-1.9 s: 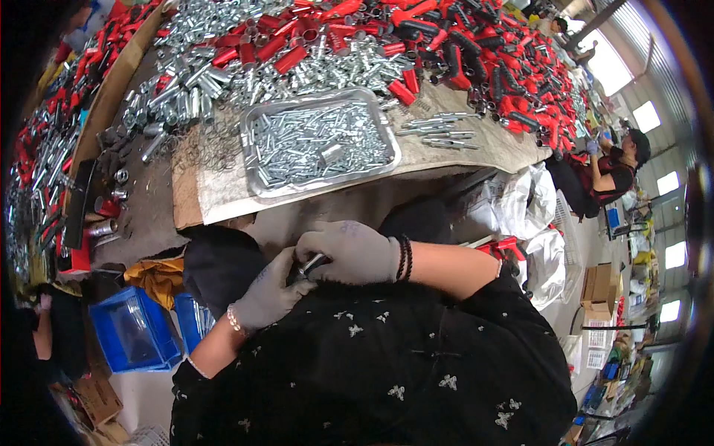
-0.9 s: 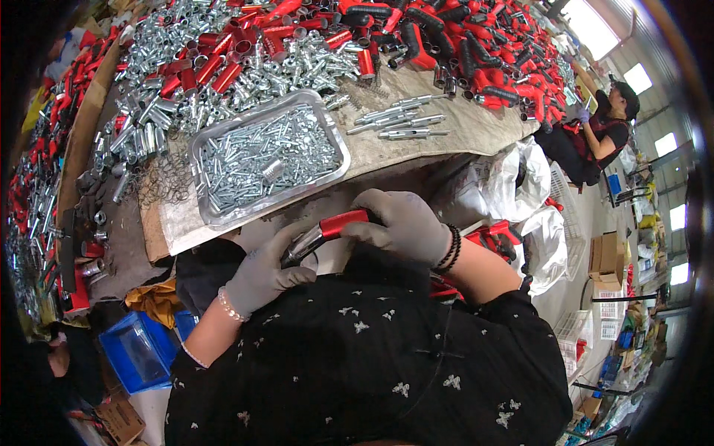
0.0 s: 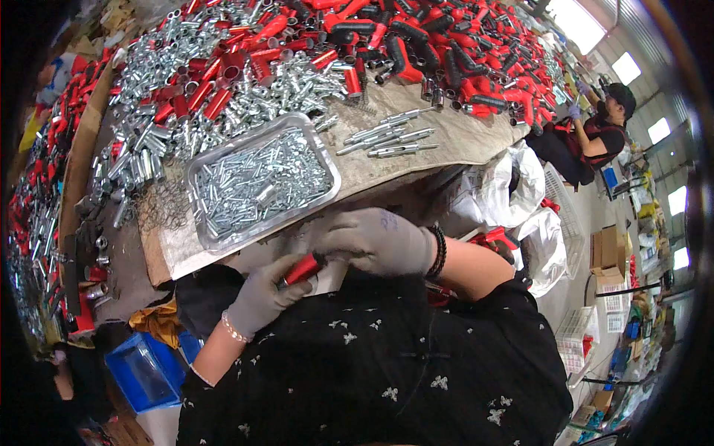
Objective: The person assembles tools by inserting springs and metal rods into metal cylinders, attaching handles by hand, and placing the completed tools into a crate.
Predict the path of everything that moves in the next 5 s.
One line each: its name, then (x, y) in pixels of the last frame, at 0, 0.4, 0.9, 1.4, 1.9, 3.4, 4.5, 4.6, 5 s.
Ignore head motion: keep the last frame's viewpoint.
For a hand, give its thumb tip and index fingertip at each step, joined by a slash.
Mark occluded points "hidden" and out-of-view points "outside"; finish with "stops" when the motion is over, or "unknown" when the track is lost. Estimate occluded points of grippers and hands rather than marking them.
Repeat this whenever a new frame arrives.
dark steel barrel assembly: (286, 281) (277, 284) (256, 291) (248, 313) (254, 328) (260, 322) (224, 337) (208, 322) (228, 271)
red metal sleeve: (303, 269) (294, 266) (263, 273) (249, 304) (260, 323) (271, 325) (149, 346) (151, 350) (180, 317)
large coil spring: (326, 258) (305, 241) (287, 243) (280, 271) hidden hidden hidden hidden hidden
red and black pistol handle: (400, 64) (397, 54) (331, 136) (290, 225) (310, 310) (326, 292) (97, 337) (141, 357) (163, 343)
silver nozzle tube: (326, 124) (326, 124) hidden hidden hidden hidden hidden (325, 124) (298, 159)
left hand: (310, 284)/(301, 255) (304, 282)/(291, 251) (278, 286)/(267, 262) (276, 311)/(262, 279) (271, 338)/(284, 321) (277, 336)/(278, 292) (205, 332)/(212, 319) (174, 331)/(197, 310) (196, 278)/(217, 261)
right hand: (336, 253)/(325, 241) (380, 74)/(385, 51) (342, 152)/(325, 136) (309, 241)/(294, 219) (325, 295)/(282, 288) (322, 305)/(326, 301) (320, 114)/(315, 107) (333, 113)/(329, 104) (308, 166)/(305, 143)

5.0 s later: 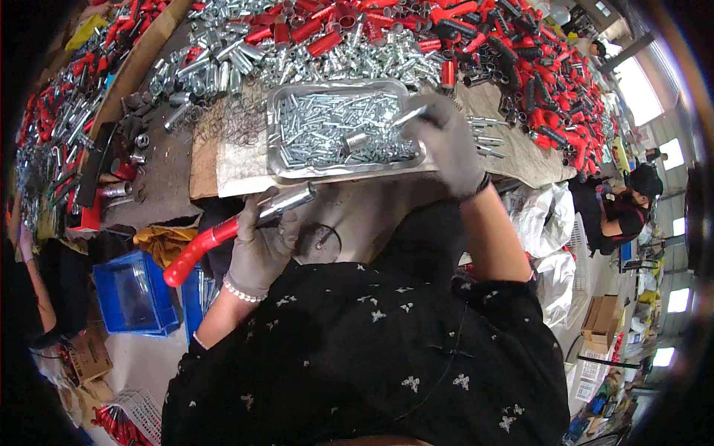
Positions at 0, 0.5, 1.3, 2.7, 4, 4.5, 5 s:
dark steel barrel assembly: (283, 203) (288, 200) (300, 233) (309, 229) (319, 238) (329, 244) (340, 251)
red metal sleeve: (226, 230) (228, 227) (234, 236) (253, 231) (337, 232) (353, 244) (371, 257)
red and black pistol handle: (187, 256) (187, 253) (184, 250) (188, 247) (358, 220) (382, 238) (410, 260)
silver nozzle tube: (409, 116) (333, 181) hidden (367, 228) hidden hidden hidden
silver threaded cap: (356, 142) (353, 142) (347, 228) (353, 229) hidden hidden hidden
left hand: (247, 199)/(273, 190) (251, 200)/(277, 185) (273, 230)/(292, 214) (311, 229)/(321, 222) (313, 218)/(304, 204) (334, 253)/(330, 247) (336, 251)/(332, 245)
right hand: (405, 129)/(405, 108) (349, 173)/(350, 154) (351, 240)/(346, 217) (371, 225)/(361, 226) (355, 235)/(357, 221) (337, 253)/(341, 251) (334, 253)/(343, 251)

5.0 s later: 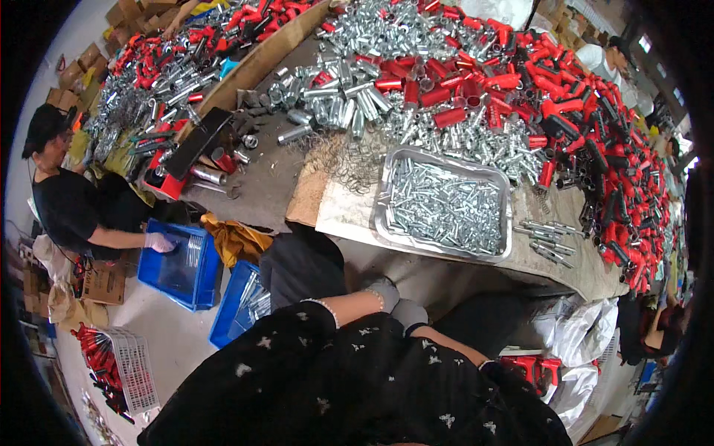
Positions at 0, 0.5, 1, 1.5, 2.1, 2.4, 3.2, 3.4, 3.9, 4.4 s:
dark steel barrel assembly: (399, 312) (409, 323) outside hidden hidden hidden hidden hidden hidden hidden
red metal sleeve: (425, 326) (439, 345) outside outside hidden hidden hidden hidden hidden hidden
red and black pistol handle: (458, 339) (479, 370) hidden outside (443, 443) hidden hidden hidden hidden hidden
silver threaded cap: hidden (388, 309) (545, 445) hidden hidden hidden hidden hidden hidden hidden
steel rod: hidden hidden hidden hidden hidden hidden hidden hidden (567, 235) (451, 269)
left hand: (391, 307)/(389, 301) (379, 315)/(387, 303) (449, 332)/(459, 323) (416, 326)/(425, 317) (412, 327)/(417, 318) (408, 323)/(413, 317) (399, 320)/(405, 309) (389, 317)/(399, 302) (312, 91)/(312, 82) (345, 182)/(368, 166)
right hand: (390, 309)/(397, 309) (476, 387)/(483, 371) unknown

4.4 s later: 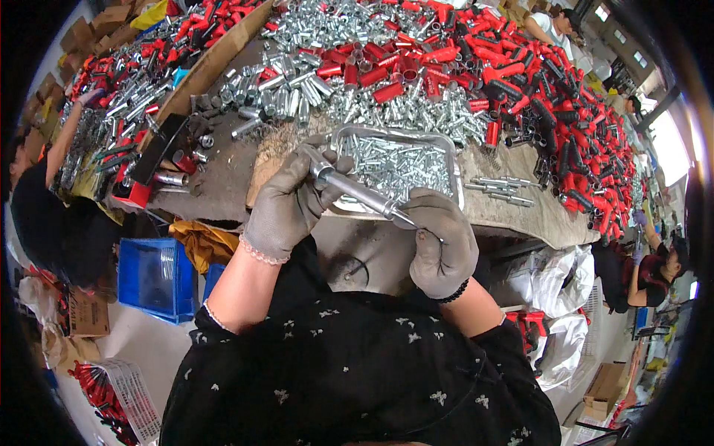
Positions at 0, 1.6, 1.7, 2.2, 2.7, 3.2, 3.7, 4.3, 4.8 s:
steel rod: (404, 217) (336, 272) (333, 271) (247, 281) (268, 274) (286, 288) hidden hidden hidden
slotted silver cylinder: (351, 187) (313, 280) (312, 280) (267, 245) (299, 240) (318, 249) (251, 228) (308, 258) (340, 280)
small coil spring: hidden hidden hidden hidden (394, 189) (383, 230) (371, 274) hidden hidden
left hand: (300, 154)/(320, 139) (313, 285)/(309, 275) (312, 286)/(307, 276) (247, 255)/(252, 259) (276, 239)/(281, 248) (298, 243)/(312, 240) (249, 256)/(241, 245) (300, 273)/(295, 264) (336, 290)/(331, 277)
right hand: (412, 226)/(417, 209) (340, 271)/(333, 256) (340, 268)/(332, 252) (346, 118)/(346, 99) (399, 192)/(388, 177) (406, 205)/(390, 203) (361, 243)/(356, 234) (329, 257)/(324, 234) (358, 280)/(363, 265)

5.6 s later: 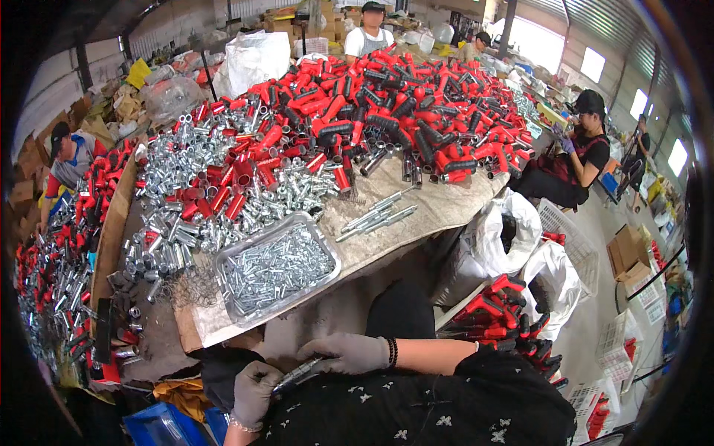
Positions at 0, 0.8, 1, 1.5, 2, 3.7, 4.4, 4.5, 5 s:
slotted silver cylinder: (297, 375) (315, 360) (293, 350) (267, 369) (299, 360) (289, 373) (283, 378) (288, 371) (271, 379)
dark steel barrel tube: hidden hidden hidden (365, 167) (371, 169) (331, 319) (297, 364) (298, 362) (276, 341)
left hand: (277, 372)/(274, 373) (304, 369)/(301, 359) (280, 367)/(277, 358) (257, 385)/(253, 377) (282, 375)/(280, 368) (292, 376)/(292, 372) (270, 352)/(291, 357) (276, 351)/(297, 353) (271, 355)/(286, 361)
right hand: (313, 371)/(299, 354) (324, 350)/(326, 351) (337, 278)/(334, 273) (373, 164)/(372, 160) (382, 163)/(379, 156) (340, 307)/(337, 301) (301, 350)/(302, 342) (301, 342)/(302, 334) (282, 268)/(278, 256)

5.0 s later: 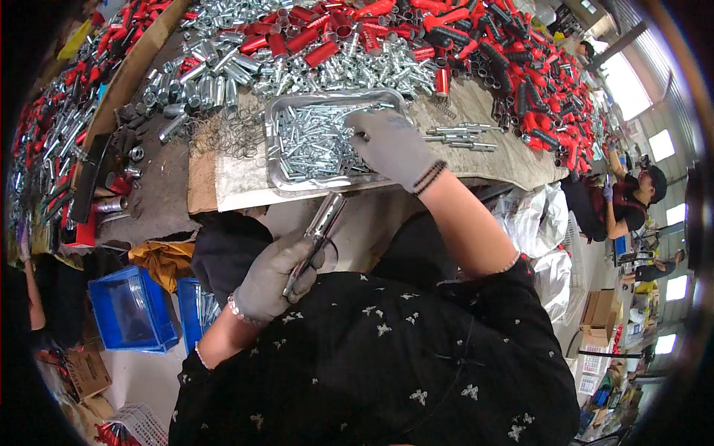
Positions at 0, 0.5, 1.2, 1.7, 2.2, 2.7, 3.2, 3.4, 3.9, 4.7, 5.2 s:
dark steel barrel tube: (321, 226) (314, 219) (335, 239) (325, 236) (348, 255) (327, 248) (310, 241) (306, 231) (347, 248) hidden hidden
small steel pin: (359, 134) (329, 187) (338, 197) hidden hidden hidden hidden hidden hidden hidden hidden
red metal sleeve: (369, 41) (369, 41) (369, 41) (369, 41) (369, 41) (369, 41) (367, 40) (385, 45) (399, 234) (333, 217) (339, 214)
large coil spring: hidden hidden hidden hidden hidden hidden hidden hidden hidden (446, 105) (427, 137)
left hand: (310, 243)/(324, 255) (300, 233)/(322, 227) (314, 245)/(340, 239) (306, 232)/(330, 236) (333, 280)/(338, 262) (327, 272)/(312, 244) (303, 258)/(303, 243) (301, 254)/(300, 239) (348, 264)/(343, 242) (330, 237)/(323, 221) (342, 233)/(335, 213)
right hand: (354, 141)/(352, 126) (339, 184)/(334, 177) (343, 188)/(344, 178) (342, 210)/(346, 199) (358, 265)/(359, 242) (334, 267)/(326, 241) (362, 31)/(382, 24) (383, 40)/(381, 35) (415, 247)/(407, 219) (450, 109)/(454, 104) (434, 144)/(432, 129)

